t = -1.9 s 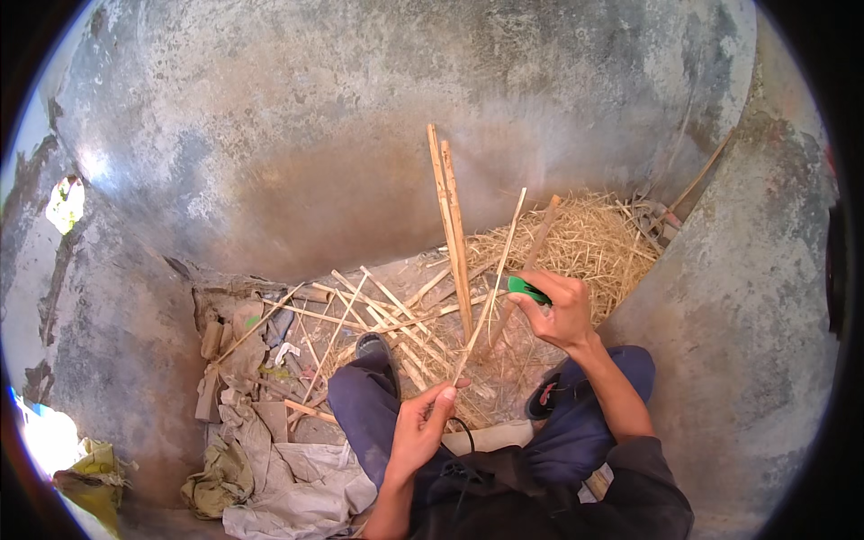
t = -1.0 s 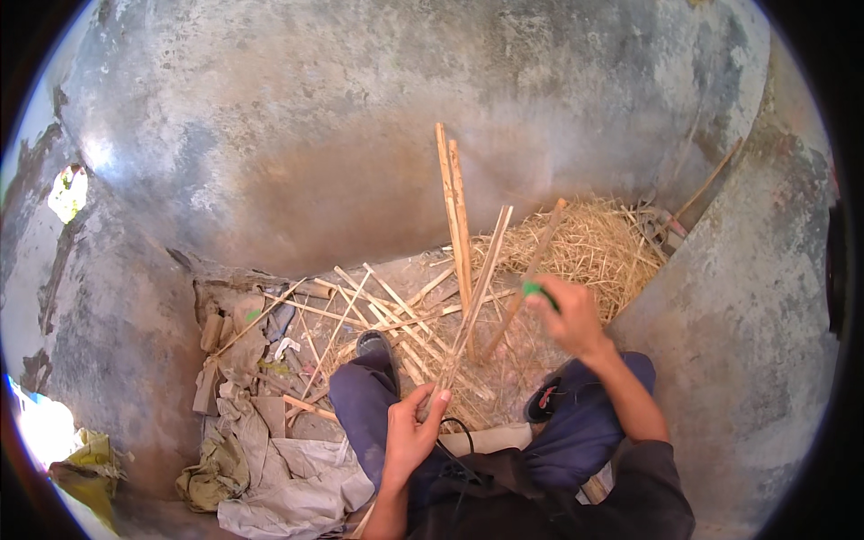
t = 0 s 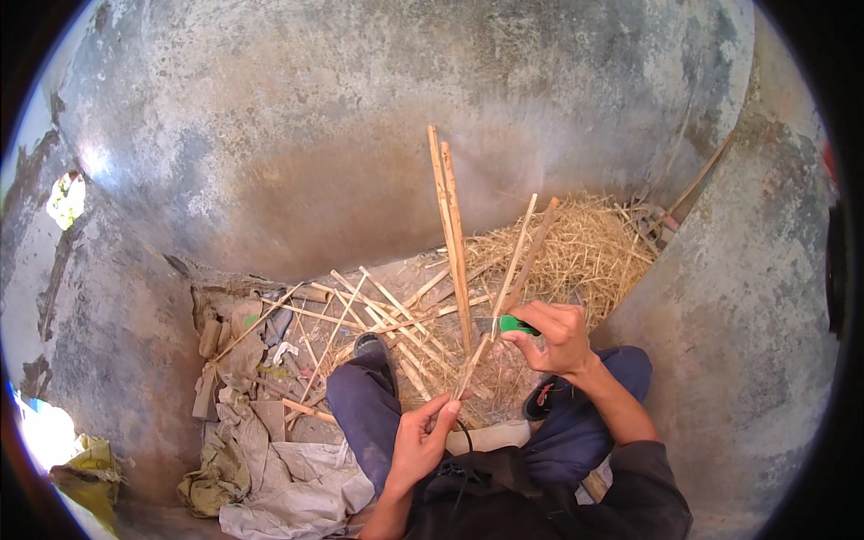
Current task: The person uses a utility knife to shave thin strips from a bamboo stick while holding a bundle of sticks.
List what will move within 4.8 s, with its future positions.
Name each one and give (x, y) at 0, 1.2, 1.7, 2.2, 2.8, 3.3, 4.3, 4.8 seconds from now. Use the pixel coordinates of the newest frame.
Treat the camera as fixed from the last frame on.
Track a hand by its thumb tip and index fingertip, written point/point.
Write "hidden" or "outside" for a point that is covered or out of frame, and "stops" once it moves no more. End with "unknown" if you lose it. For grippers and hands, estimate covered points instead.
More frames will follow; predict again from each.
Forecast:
green utility knife: (512, 324) (494, 348) (498, 341) (576, 224) (494, 350) (557, 270) (528, 277) (564, 220)
flat bamboo strip: (479, 351) (478, 341) (480, 345) (468, 374) (476, 348) (473, 363) (471, 359) (436, 377)
left hand: (454, 402)/(467, 394) (456, 390)/(472, 386) (456, 393)/(470, 385) (444, 423)/(456, 418) (454, 397)/(468, 393) (447, 419)/(459, 416) (445, 416)/(448, 406) (435, 408)/(428, 411)
right hand: (503, 335)/(512, 319) (486, 360)/(491, 342) (494, 349)/(501, 330) (564, 229)/(565, 227) (486, 361)/(494, 345) (545, 277)/(546, 268) (511, 294)/(518, 281) (558, 217)/(562, 214)

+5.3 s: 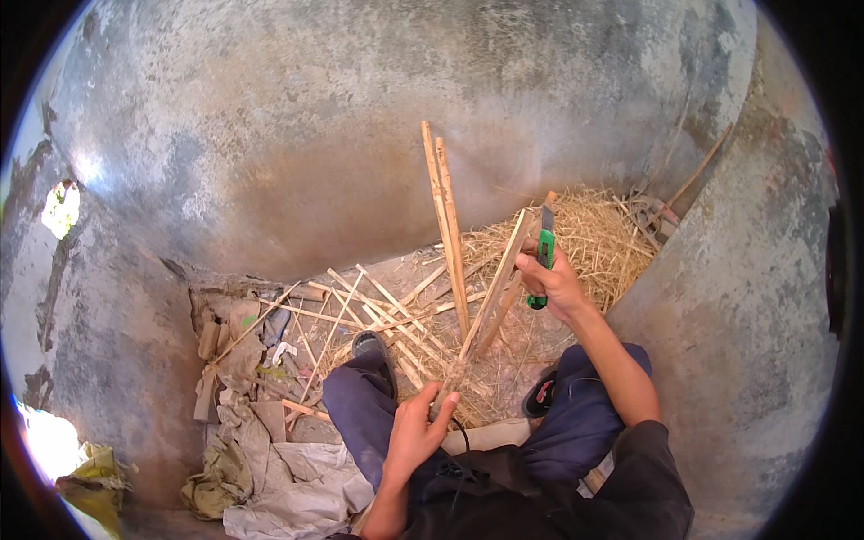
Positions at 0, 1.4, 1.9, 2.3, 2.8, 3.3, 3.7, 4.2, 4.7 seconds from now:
green utility knife: (545, 250) (489, 371) (491, 365) (501, 339) (588, 186) (535, 260) (539, 266) (523, 260) (488, 318)
flat bamboo strip: (466, 351) (480, 336) (479, 338) (474, 342) (466, 376) (444, 364) (466, 363) (460, 353) (460, 344)
left hand: (456, 396)/(445, 395) (507, 392)/(466, 341) (494, 381)/(483, 356) (481, 379)/(481, 370) (460, 410)/(462, 409) (453, 369)/(446, 378) (471, 376)/(463, 378) (467, 357)/(467, 351) (455, 350)/(475, 348)
right hand: (518, 257)/(510, 253) (481, 386)/(487, 363) (488, 376)/(492, 359) (492, 351)/(504, 332) (563, 196)/(567, 197) (519, 260)/(502, 252) (520, 278)/(517, 279) (520, 265)/(510, 262) (479, 329)/(485, 314)

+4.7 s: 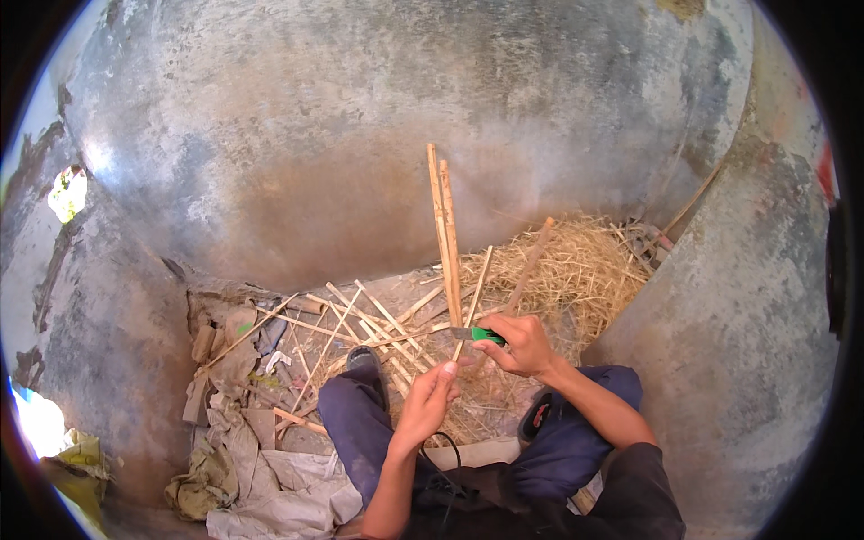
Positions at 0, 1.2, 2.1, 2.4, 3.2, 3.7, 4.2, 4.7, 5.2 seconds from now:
green utility knife: (483, 335) (534, 287) (489, 297) (511, 300) (459, 358) (497, 304) (469, 359) (520, 284) (537, 326)
flat bamboo strip: (455, 359) (472, 374) (470, 386) (427, 372) (444, 349) (448, 365) (452, 357) (461, 384) (445, 389)
left hand: (450, 364)/(469, 364) (463, 393)/(474, 392) (470, 390)/(457, 384) (430, 382)/(418, 391) (443, 370)/(438, 383) (437, 384)/(437, 403) (446, 386)/(436, 397) (454, 409)/(442, 418) (438, 399)/(433, 413)
right hand: (474, 346)/(480, 331) (509, 292)/(504, 299) (476, 314)/(474, 303) (503, 306)/(514, 301) (457, 370)/(458, 354) (485, 321)/(490, 307) (463, 371)/(467, 355) (512, 291)/(515, 283) (537, 339)/(543, 318)

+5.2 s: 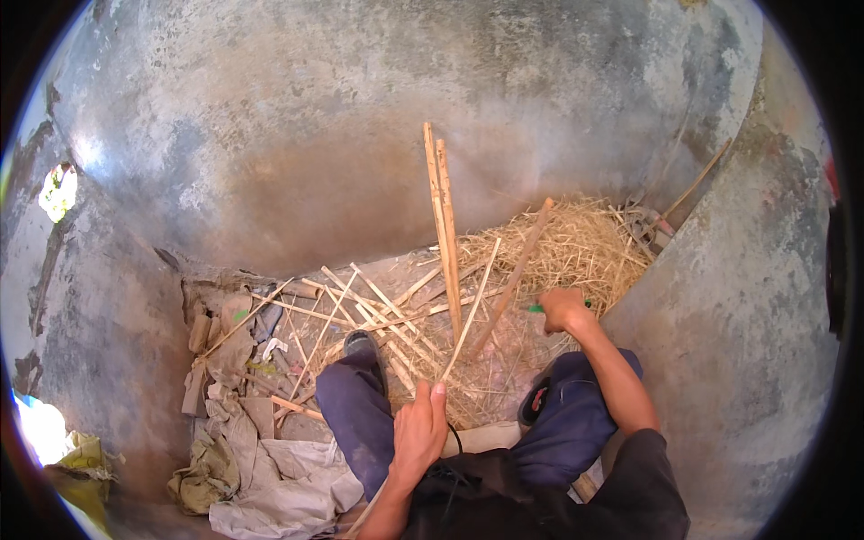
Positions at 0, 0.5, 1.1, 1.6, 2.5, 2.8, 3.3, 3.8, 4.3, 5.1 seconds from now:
green utility knife: (537, 309) (495, 332) (490, 328) (529, 242) (547, 273) (515, 329) (487, 354) (485, 349) (503, 316) (532, 275)
flat bamboo strip: (444, 375) (445, 354) (453, 357) (441, 374) (447, 366) (444, 367) (455, 362) (453, 361) (449, 371) (449, 385)
left hand: (438, 386)/(433, 400) (447, 375)/(434, 378) (458, 381)/(440, 381) (441, 399)/(427, 405) (455, 378)/(440, 367) (454, 379)/(440, 390) (459, 378)/(452, 393) (456, 379)/(453, 400) (451, 389)/(446, 413) (444, 396)/(447, 415)
right hand: (537, 323)/(543, 301) (484, 344)/(489, 325) (484, 338)/(494, 320) (525, 247)/(528, 241) (521, 279)/(510, 271) (503, 335)/(508, 321) (474, 367)/(487, 349) (473, 359)/(488, 343) (488, 331)/(502, 318) (510, 282)/(500, 276)

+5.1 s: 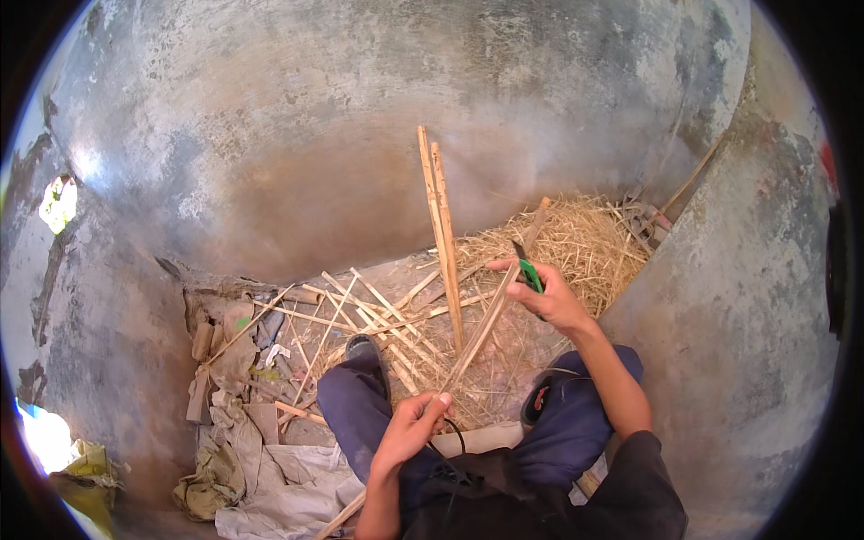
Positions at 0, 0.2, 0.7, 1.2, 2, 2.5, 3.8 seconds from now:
green utility knife: (529, 274) (538, 270) (529, 277) (481, 365) (537, 289) (481, 361) (489, 352)
flat bamboo strip: (450, 385) (456, 382) (453, 372) (464, 358) (467, 370) (467, 353) (466, 365)
left hand: (445, 396)/(448, 415) (455, 392)/(456, 394) (458, 379)/(464, 369) (479, 375)/(461, 385) (461, 385)/(457, 407) (464, 374)/(455, 392) (462, 376)/(457, 395)
right hand: (508, 281)/(498, 276) (506, 289)/(505, 284) (520, 287)/(514, 284) (472, 377)/(479, 359) (521, 299)/(530, 290) (475, 373)/(483, 356) (481, 365)/(489, 348)

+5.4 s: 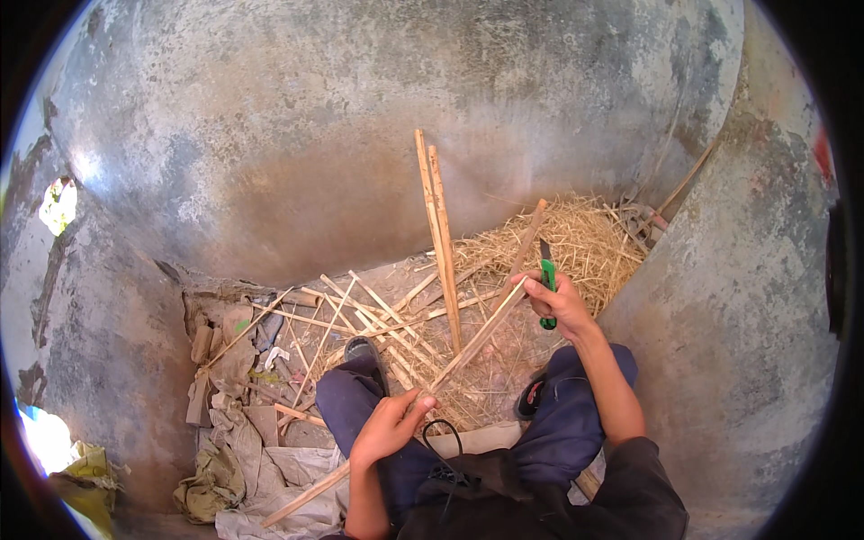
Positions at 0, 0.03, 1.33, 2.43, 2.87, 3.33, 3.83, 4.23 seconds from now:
green utility knife: (548, 278) (545, 278) (519, 332) (517, 306) (524, 251) (588, 221) (557, 279) (555, 278)
flat bamboo strip: (432, 387) (432, 388) (453, 360) (462, 362) (448, 367) (422, 386) (448, 381) (450, 367)
left hand: (432, 400)/(429, 408) (431, 398)/(428, 408) (443, 377)/(455, 372) (457, 390)/(444, 374) (443, 396)/(432, 387) (424, 410)/(411, 398) (447, 405)/(430, 389) (442, 397)/(428, 382)
right hand: (529, 276)/(512, 280) (530, 273)/(511, 277) (502, 335)/(504, 325) (496, 319)/(509, 307) (509, 256)/(518, 247) (575, 218)/(583, 224) (524, 288)/(518, 281) (535, 279)/(522, 274)

